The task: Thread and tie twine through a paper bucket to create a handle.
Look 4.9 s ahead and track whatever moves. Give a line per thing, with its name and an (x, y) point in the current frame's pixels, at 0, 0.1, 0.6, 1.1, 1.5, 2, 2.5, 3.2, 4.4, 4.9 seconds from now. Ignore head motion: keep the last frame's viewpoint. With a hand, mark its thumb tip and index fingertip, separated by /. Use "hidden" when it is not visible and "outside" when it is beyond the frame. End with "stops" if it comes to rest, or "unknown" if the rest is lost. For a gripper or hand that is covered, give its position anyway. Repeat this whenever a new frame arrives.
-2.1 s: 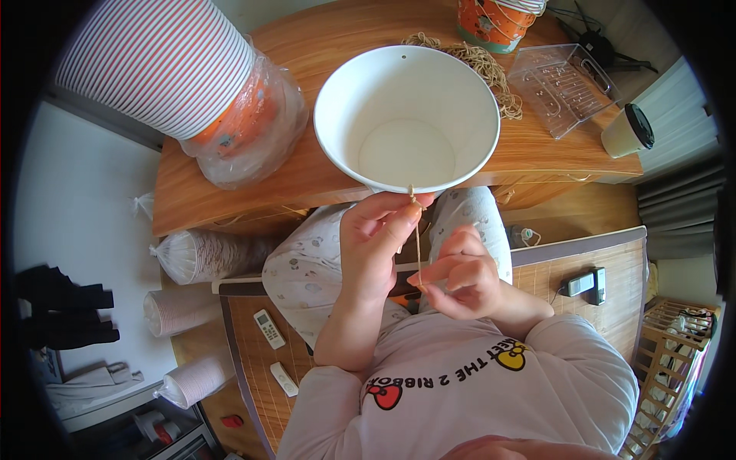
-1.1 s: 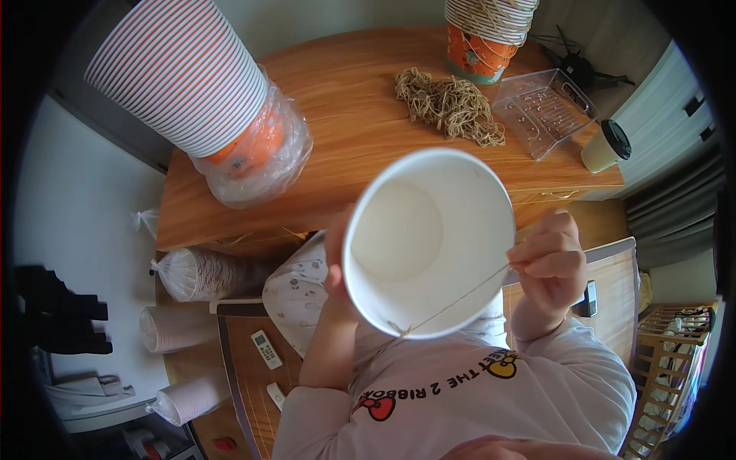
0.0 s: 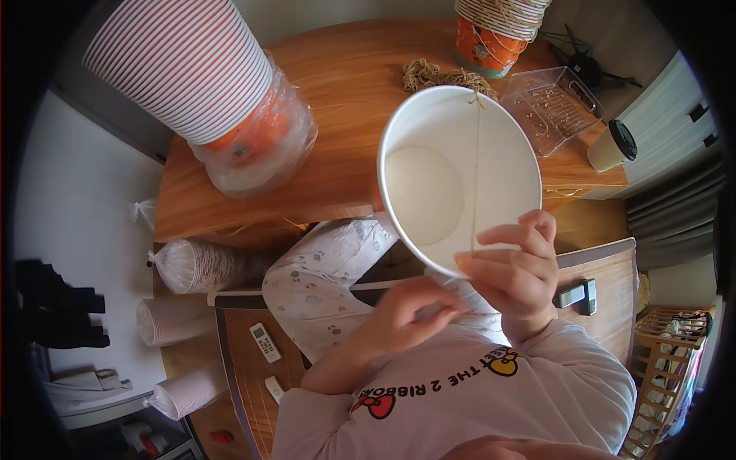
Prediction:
white and orange paper bucket: (455, 182) (443, 180) (430, 181) (424, 174) (421, 191) (434, 148) stops
piece of tan twine: (477, 184) (459, 187) (438, 195) (429, 199) (459, 200) (509, 182) (508, 174) stops
left hand: (447, 314)/(454, 308) (471, 314)/(481, 297) (416, 254)/(444, 240) (323, 273)/(348, 290) (370, 279)/(391, 301) (424, 251)/(436, 264) (453, 271)/(446, 276) (461, 291)/(452, 280) (406, 226)/(399, 232) (407, 216)/(400, 224)
right hand: (466, 274)/(467, 264) (448, 271)/(450, 258) (440, 263)/(431, 253) (429, 256)/(423, 244) (451, 260)/(467, 225) (503, 227)/(518, 201) (471, 276)/(492, 249) (462, 291)/(476, 276) (460, 301)/(482, 269) (467, 265)/(479, 254)

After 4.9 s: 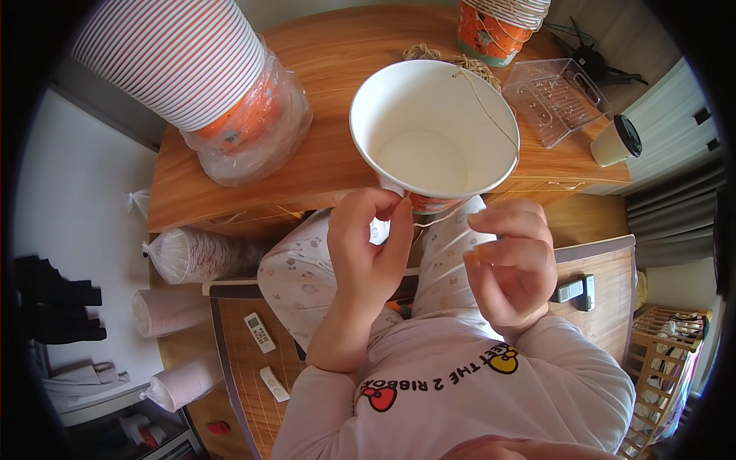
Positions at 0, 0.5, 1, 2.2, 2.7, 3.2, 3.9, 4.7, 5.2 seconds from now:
piece of tan twine: (514, 164) (511, 146) (511, 150) (511, 158) (506, 173) (498, 178) (502, 174) (502, 176) (484, 182)
left hand: (403, 205)/(396, 213) (405, 199)/(404, 202) (412, 210)/(398, 199) (413, 230)/(414, 216) (422, 233)/(415, 223) (419, 238)/(404, 222) (415, 236)/(409, 218) (409, 237)/(401, 223) (396, 234)/(391, 231)
right hand: (465, 258)/(478, 248) (451, 207)/(420, 163) (447, 216)/(417, 168) (434, 249)/(441, 226) (440, 264)/(448, 249) (437, 248)/(453, 221) (439, 235)/(462, 225) (423, 241)/(436, 225) (412, 236)/(424, 222)

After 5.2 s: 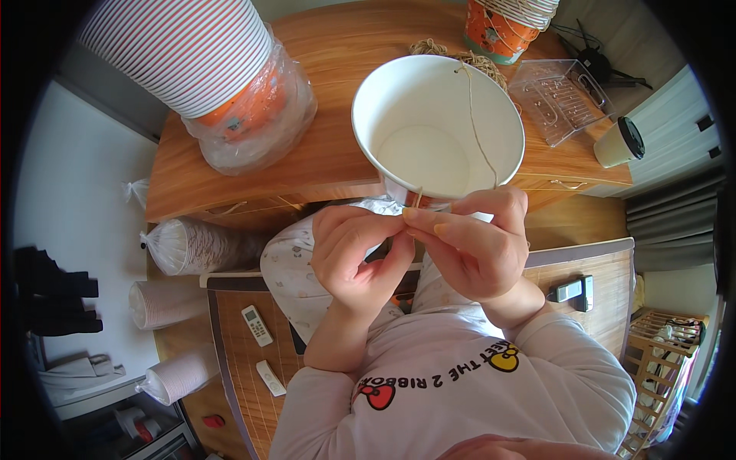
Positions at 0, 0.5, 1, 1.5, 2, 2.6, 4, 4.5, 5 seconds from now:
left hand: (402, 225)/(398, 222) (404, 223)/(400, 212) (402, 230)/(395, 214) (404, 243)/(402, 228) (403, 231)/(402, 224) (409, 229)/(408, 218) (418, 223)/(420, 207) (423, 214)/(420, 205) (426, 218)/(427, 210)
right hand: (419, 227)/(435, 212) (420, 233)/(430, 212) (422, 224)/(433, 206) (425, 229)/(438, 227) (422, 228)/(448, 231) (426, 224)/(462, 240) (437, 224)/(472, 208) (434, 212)/(460, 202) (438, 221)/(464, 205)

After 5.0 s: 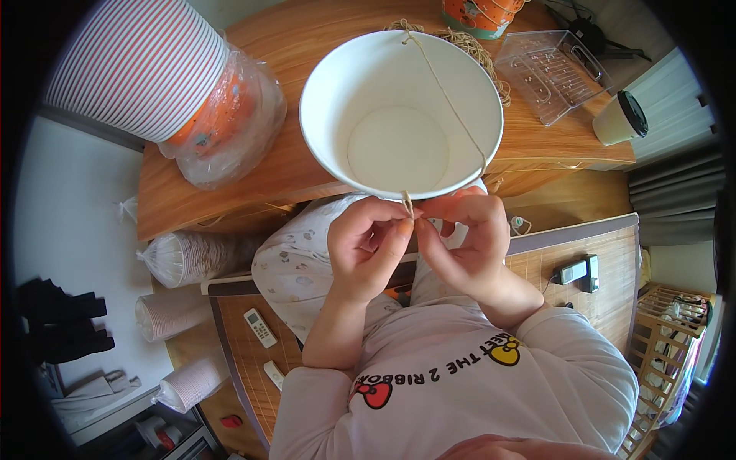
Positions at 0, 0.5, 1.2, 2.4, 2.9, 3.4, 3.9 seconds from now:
piece of tan twine: (484, 162) (485, 162) (484, 156) (467, 165) (466, 170) (453, 176) (504, 154)
left hand: (404, 222)/(405, 212) (405, 214)/(401, 208) (411, 219)/(410, 209) (411, 239)/(411, 226) (414, 234)/(412, 224) (387, 201)/(402, 203) (379, 199)/(397, 205)
right hand: (420, 221)/(446, 205) (421, 212)/(439, 203) (422, 225)/(448, 209) (429, 229)/(454, 217) (434, 240)/(456, 237) (443, 247)/(456, 252) (485, 192)/(499, 183)

